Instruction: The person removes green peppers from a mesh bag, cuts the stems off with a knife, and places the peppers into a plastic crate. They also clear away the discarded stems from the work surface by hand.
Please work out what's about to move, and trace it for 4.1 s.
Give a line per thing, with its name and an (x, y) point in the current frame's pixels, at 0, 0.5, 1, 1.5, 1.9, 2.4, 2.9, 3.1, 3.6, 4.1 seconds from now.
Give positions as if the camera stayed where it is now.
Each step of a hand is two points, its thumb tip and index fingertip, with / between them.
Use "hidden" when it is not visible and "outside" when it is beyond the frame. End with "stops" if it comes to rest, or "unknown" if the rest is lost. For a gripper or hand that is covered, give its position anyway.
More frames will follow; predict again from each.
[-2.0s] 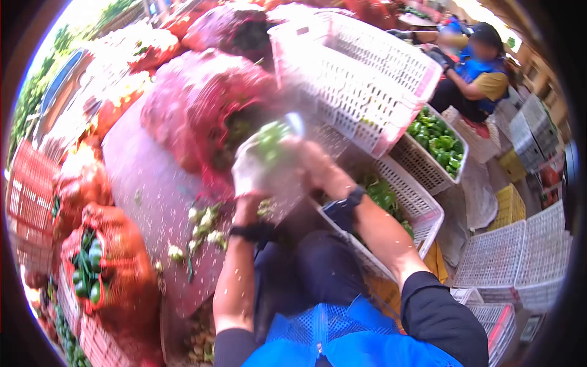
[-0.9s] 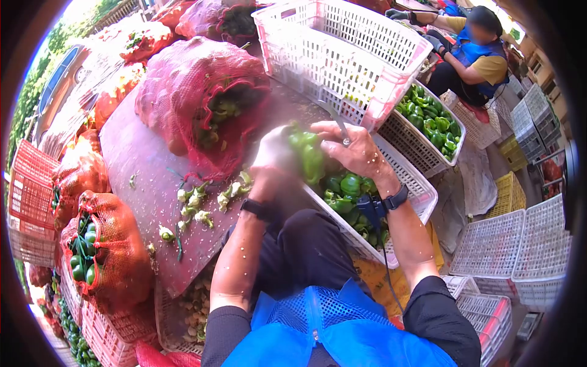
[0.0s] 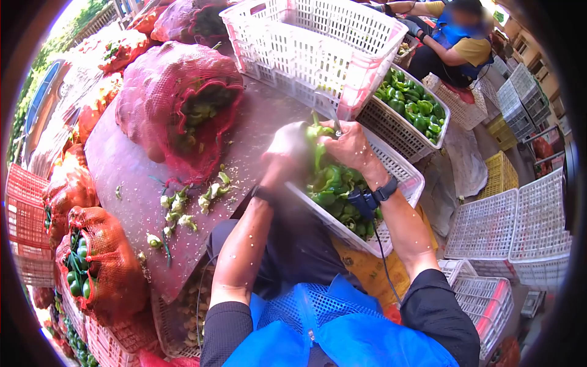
small curved knife: (334, 122) (401, 118) (390, 133) (418, 165) (394, 152) (388, 148) (374, 149) (368, 150) (354, 152) (349, 162)
green bell pepper: (317, 145) (310, 134) (320, 125) (348, 175) hidden hidden hidden hidden hidden hidden
pepper stem with pale core: (318, 128) (369, 125) (356, 143) (397, 175) (380, 157) (372, 147) (300, 167) (271, 176) (208, 195) hidden
left hand: (314, 158)/(310, 135) (310, 120)/(304, 103) (324, 122)/(316, 115) (360, 139)/(356, 133) (386, 158)/(381, 144) (370, 143)/(366, 138) (365, 151)/(365, 129) (352, 146)/(346, 128) (247, 129)/(248, 120) (220, 202)/(219, 200)
right hand: (321, 138)/(317, 130) (371, 129)/(365, 124) (359, 153)/(356, 150) (397, 179)/(400, 164) (375, 164)/(372, 156) (368, 156)/(367, 153) (358, 175)/(362, 162) (352, 166)/(357, 158) (338, 176)/(344, 170) (340, 180)/(343, 170)

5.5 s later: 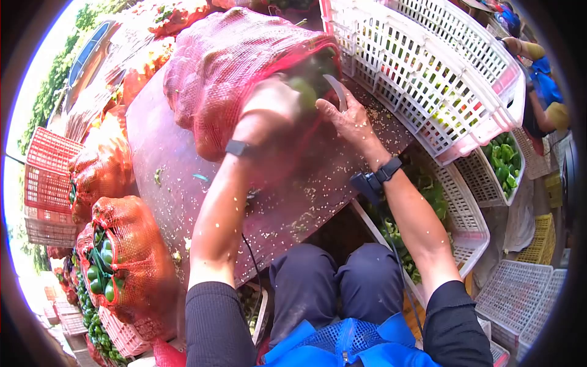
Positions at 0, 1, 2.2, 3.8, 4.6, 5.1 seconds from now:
small curved knife: (337, 92) (372, 132) (376, 236) (492, 218) (432, 197) (466, 204)
green bell pepper: (301, 94) (351, 152) (349, 205) (449, 255) (417, 225) (415, 203)
pink mesh bag of peppers: (246, 78) (246, 83) (241, 92) stops
pepper stem with pale core: hidden hidden hidden (454, 213) (419, 205) (419, 190)
left hand: (297, 103)/(294, 94) (295, 129)/(297, 111) (352, 191)/(360, 168) (454, 237)/(453, 222) (421, 224)/(418, 197) (405, 210)/(403, 189)
right hand: (319, 104)/(332, 79) (367, 140)/(347, 144) (379, 252)/(379, 242) (469, 236)/(466, 206) (424, 225)/(425, 202) (421, 206)/(431, 190)

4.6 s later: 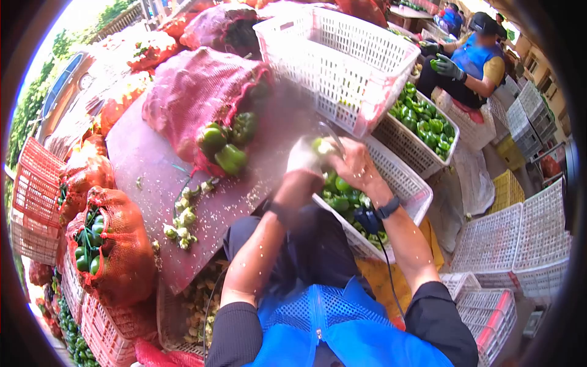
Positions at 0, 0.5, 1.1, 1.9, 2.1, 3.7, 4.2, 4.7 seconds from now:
small curved knife: (330, 136) (356, 133) (387, 130) (333, 165) (317, 175) (382, 147) (342, 150) hidden
green bell pepper: (321, 151) (323, 147) (352, 179) hidden hidden (344, 184) hidden hidden
green bell pepper: hidden hidden hidden hidden hidden (296, 170) (315, 144) (316, 158)
pepper stem with pale core: (326, 146) (329, 144) (364, 139) hidden hidden hidden hidden hidden
left hand: (333, 160)/(327, 145) (327, 164)/(323, 152) (349, 160)/(340, 131) (208, 235)/(204, 224) (232, 254)/(229, 247) (283, 154)/(297, 158) (331, 161)/(331, 155) (294, 134)/(310, 139)
right hand: (331, 155)/(327, 141) (328, 147)/(334, 137) (360, 148)/(362, 129) (331, 185)/(328, 179) (319, 195)/(317, 191) (371, 160)/(364, 169) (343, 161)/(334, 177) (348, 169)/(340, 150)

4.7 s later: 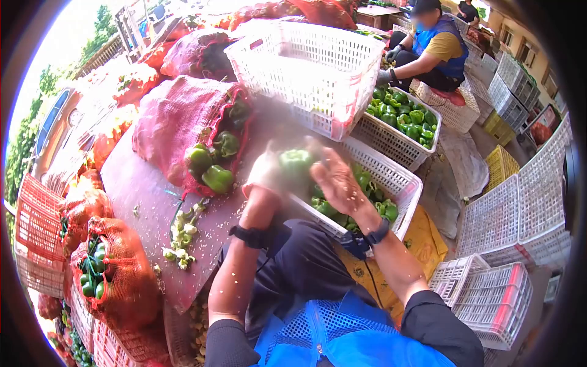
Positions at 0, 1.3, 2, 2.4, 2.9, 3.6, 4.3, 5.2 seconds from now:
small curved knife: hidden (351, 143) (338, 148) (331, 150) (340, 141) (338, 135) (344, 141) (231, 152)
green bell pepper: (295, 166) (316, 171) (321, 158) (325, 170) (324, 155) (327, 158) (332, 158) hidden
left hand: (270, 146)/(286, 148) (317, 168)/(313, 154) (322, 166)/(323, 152) (334, 177)/(332, 167) (325, 165)/(323, 161) (324, 168)/(320, 159) (335, 164)/(328, 163) (210, 181)/(208, 173)
right hand: (317, 169)/(310, 152) (324, 163)/(320, 154) (373, 165)/(386, 147) (334, 173)/(329, 157) (329, 152)/(326, 144) (330, 154)/(327, 146) (339, 152)/(337, 147) (233, 179)/(232, 163)

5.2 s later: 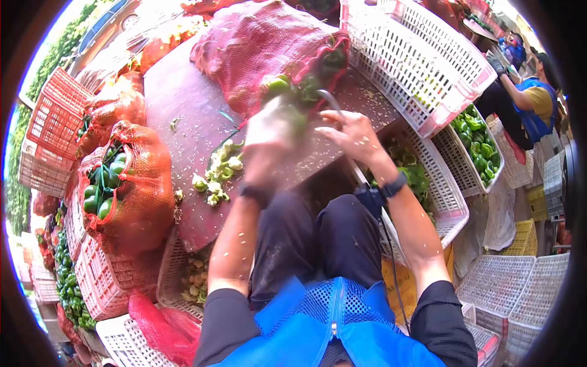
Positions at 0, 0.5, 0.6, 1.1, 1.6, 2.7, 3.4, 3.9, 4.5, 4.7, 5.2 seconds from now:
small curved knife: (329, 101) (311, 98) (307, 98) (343, 99) hidden hidden (425, 135) (450, 155) (422, 150) (438, 154) (460, 148)
green bell pepper: (293, 121) (288, 115) (295, 114) (313, 116) (326, 111) (363, 130) (381, 150) (392, 145) (404, 160) (406, 160) (419, 175)
pepper stem with pale core: hidden hidden hidden hidden hidden hidden (378, 138) (394, 134) (406, 156) (410, 154) (439, 157)
left hand: (292, 123)/(293, 113) (247, 156)/(242, 149) (257, 145)/(254, 136) (328, 125)/(318, 115) (332, 115)/(326, 111) (352, 133)/(348, 114) (368, 138)/(369, 135) (389, 125)/(394, 130) (414, 143)/(412, 147) (394, 129)/(411, 146) (422, 141)/(415, 127)
right hand: (320, 132)/(324, 113) (291, 123)/(301, 113) (302, 122)/(307, 113) (324, 133)/(318, 112) (344, 121)/(344, 131) (366, 148)/(371, 112) (401, 157)/(398, 138) (430, 176)/(448, 154) (405, 170)/(412, 150) (415, 164)/(423, 150) (443, 166)/(450, 154)

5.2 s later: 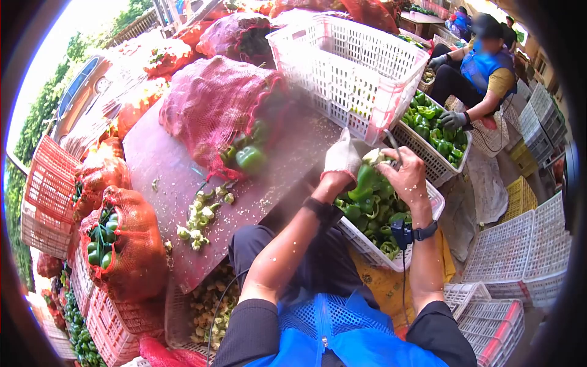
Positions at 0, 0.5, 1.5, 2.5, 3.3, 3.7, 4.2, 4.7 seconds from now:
small curved knife: (393, 142) (365, 152) (332, 165) (304, 141) (300, 184) (314, 146) (334, 151) hidden
green bell pepper: (364, 181) (359, 194) hidden hidden hidden hidden hidden hidden
green bell pepper: (250, 160) (250, 160) (250, 160) (282, 157) (274, 152) (303, 156) (315, 165) (330, 171)
pepper stem with pale core: (374, 158) (343, 157) (211, 180) hidden hidden hidden hidden hidden
left hand: (361, 149)/(353, 139) (342, 170)/(335, 158) (207, 175)/(204, 174) (281, 161)/(271, 150) (282, 158)/(266, 139) (302, 162)/(288, 141) (312, 175)/(308, 153) (320, 160)/(322, 155)
right hand: (380, 165)/(385, 151) (350, 174)/(357, 151) (331, 185)/(337, 174) (282, 169)/(279, 148) (306, 189)/(311, 194) (296, 169)/(304, 138) (315, 174)/(312, 155) (352, 163)/(347, 152)

